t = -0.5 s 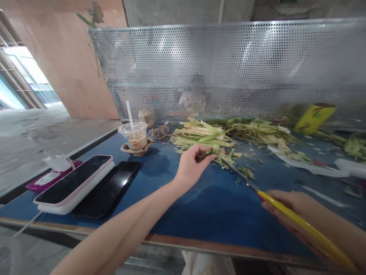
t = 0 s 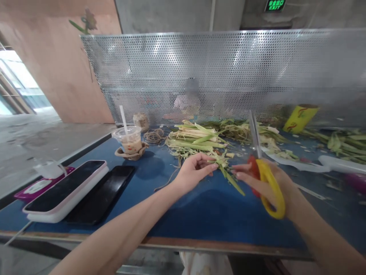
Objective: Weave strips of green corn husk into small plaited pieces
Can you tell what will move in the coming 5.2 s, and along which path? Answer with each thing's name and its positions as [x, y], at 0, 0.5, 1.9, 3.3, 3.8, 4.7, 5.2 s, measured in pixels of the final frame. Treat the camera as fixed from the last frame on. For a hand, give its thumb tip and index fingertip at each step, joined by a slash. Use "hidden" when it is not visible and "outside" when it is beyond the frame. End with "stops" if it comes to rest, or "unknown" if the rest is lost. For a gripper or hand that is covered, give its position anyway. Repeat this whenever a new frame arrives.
scissors with red and yellow handles: [260, 167] [237, 169] hidden hidden [252, 184] stops
plaited green corn husk piece: [221, 163] [221, 170] [216, 159] [212, 159] stops
left hand: [220, 166]/[214, 162] [220, 180]/[220, 170] [209, 161]/[210, 151] [205, 162]/[207, 153] [203, 158]/[203, 150] stops
right hand: [234, 174]/[245, 171] [224, 174]/[231, 171] unknown

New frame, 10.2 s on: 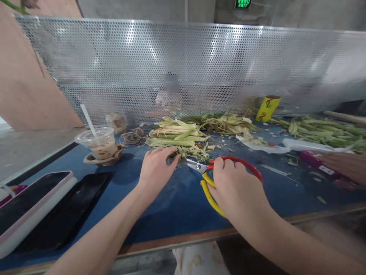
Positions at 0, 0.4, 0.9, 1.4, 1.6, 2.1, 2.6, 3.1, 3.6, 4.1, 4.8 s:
scissors with red and yellow handles: [210, 172] [206, 171] [219, 173] [216, 177] stops
plaited green corn husk piece: [184, 154] [184, 154] [179, 154] [179, 154] [178, 153] [186, 152] [188, 154] [189, 153] [188, 157] [188, 160] [192, 156]
left hand: [178, 155]/[177, 149] [178, 155]/[180, 147] [176, 147]/[172, 139] [178, 147]/[175, 144] [176, 145]/[172, 143] [186, 156]/[180, 150] [181, 153]/[181, 148] [181, 150]/[179, 145] [185, 161]/[187, 152] [185, 157]/[185, 161] [191, 161]/[187, 160]
right hand: [214, 179]/[221, 174] [213, 177]/[217, 171] [222, 179]/[227, 174] [182, 171]/[177, 174] [183, 170]/[182, 174] [195, 155]/[190, 141] [196, 156]/[194, 160] [195, 156]/[194, 158] [194, 158]/[195, 160] [194, 161]/[192, 162] [197, 151]/[194, 151]

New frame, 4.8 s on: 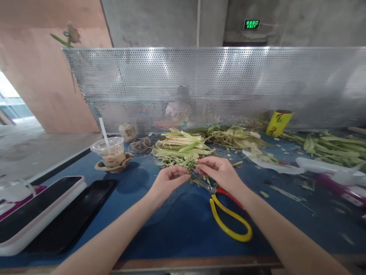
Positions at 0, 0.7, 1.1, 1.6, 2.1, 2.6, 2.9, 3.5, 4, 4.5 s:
left hand: [191, 176]/[189, 174] [189, 172]/[187, 171] [188, 169]/[187, 169] [192, 174]/[191, 175] [191, 174]/[194, 184] [194, 178]/[194, 184] [193, 180]/[198, 189] [194, 180]/[194, 188] stops
right hand: [198, 166]/[196, 166] [198, 162]/[194, 163] [200, 163]/[199, 168] [196, 167]/[195, 166] [195, 170]/[194, 168] [193, 174]/[192, 171] [197, 168]/[196, 175] [190, 175]/[192, 173] [191, 175]/[193, 174] [192, 173]/[193, 174]

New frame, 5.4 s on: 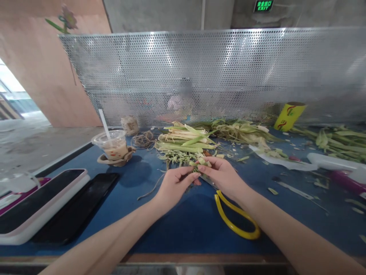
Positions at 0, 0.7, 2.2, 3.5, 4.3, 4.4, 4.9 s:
left hand: [198, 173]/[199, 183] [199, 170]/[202, 175] [193, 172]/[200, 156] [196, 173]/[195, 153] [192, 167]/[189, 148] [189, 163]/[184, 146] [179, 160]/[181, 155]
right hand: [197, 166]/[197, 167] [198, 168]/[195, 162] [202, 164]/[203, 172] [199, 165]/[200, 168] [201, 166]/[197, 159] [203, 163]/[199, 155] [209, 157]/[207, 153]

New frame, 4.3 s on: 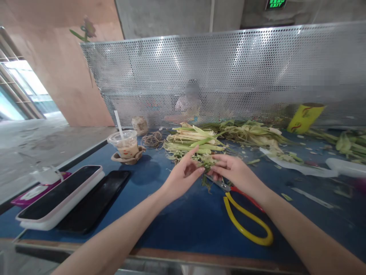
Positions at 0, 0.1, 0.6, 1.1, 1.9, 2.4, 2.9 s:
scissors with red and yellow handles: [233, 196] [233, 196] [233, 196] [233, 196] [233, 194] [239, 202] hidden
plaited green corn husk piece: [206, 163] [207, 162] [208, 160] [220, 166] [221, 170] [229, 170] [221, 157]
left hand: [202, 168]/[198, 148] [198, 163]/[193, 147] [189, 160]/[190, 156] [184, 162]/[187, 158] [177, 156]/[179, 151] [236, 184]/[242, 181] [217, 147]/[227, 142]
right hand: [211, 167]/[206, 160] [213, 164]/[209, 155] [218, 158]/[216, 154] [228, 158]/[225, 158] [245, 207]/[240, 188] [265, 224]/[250, 204] unknown

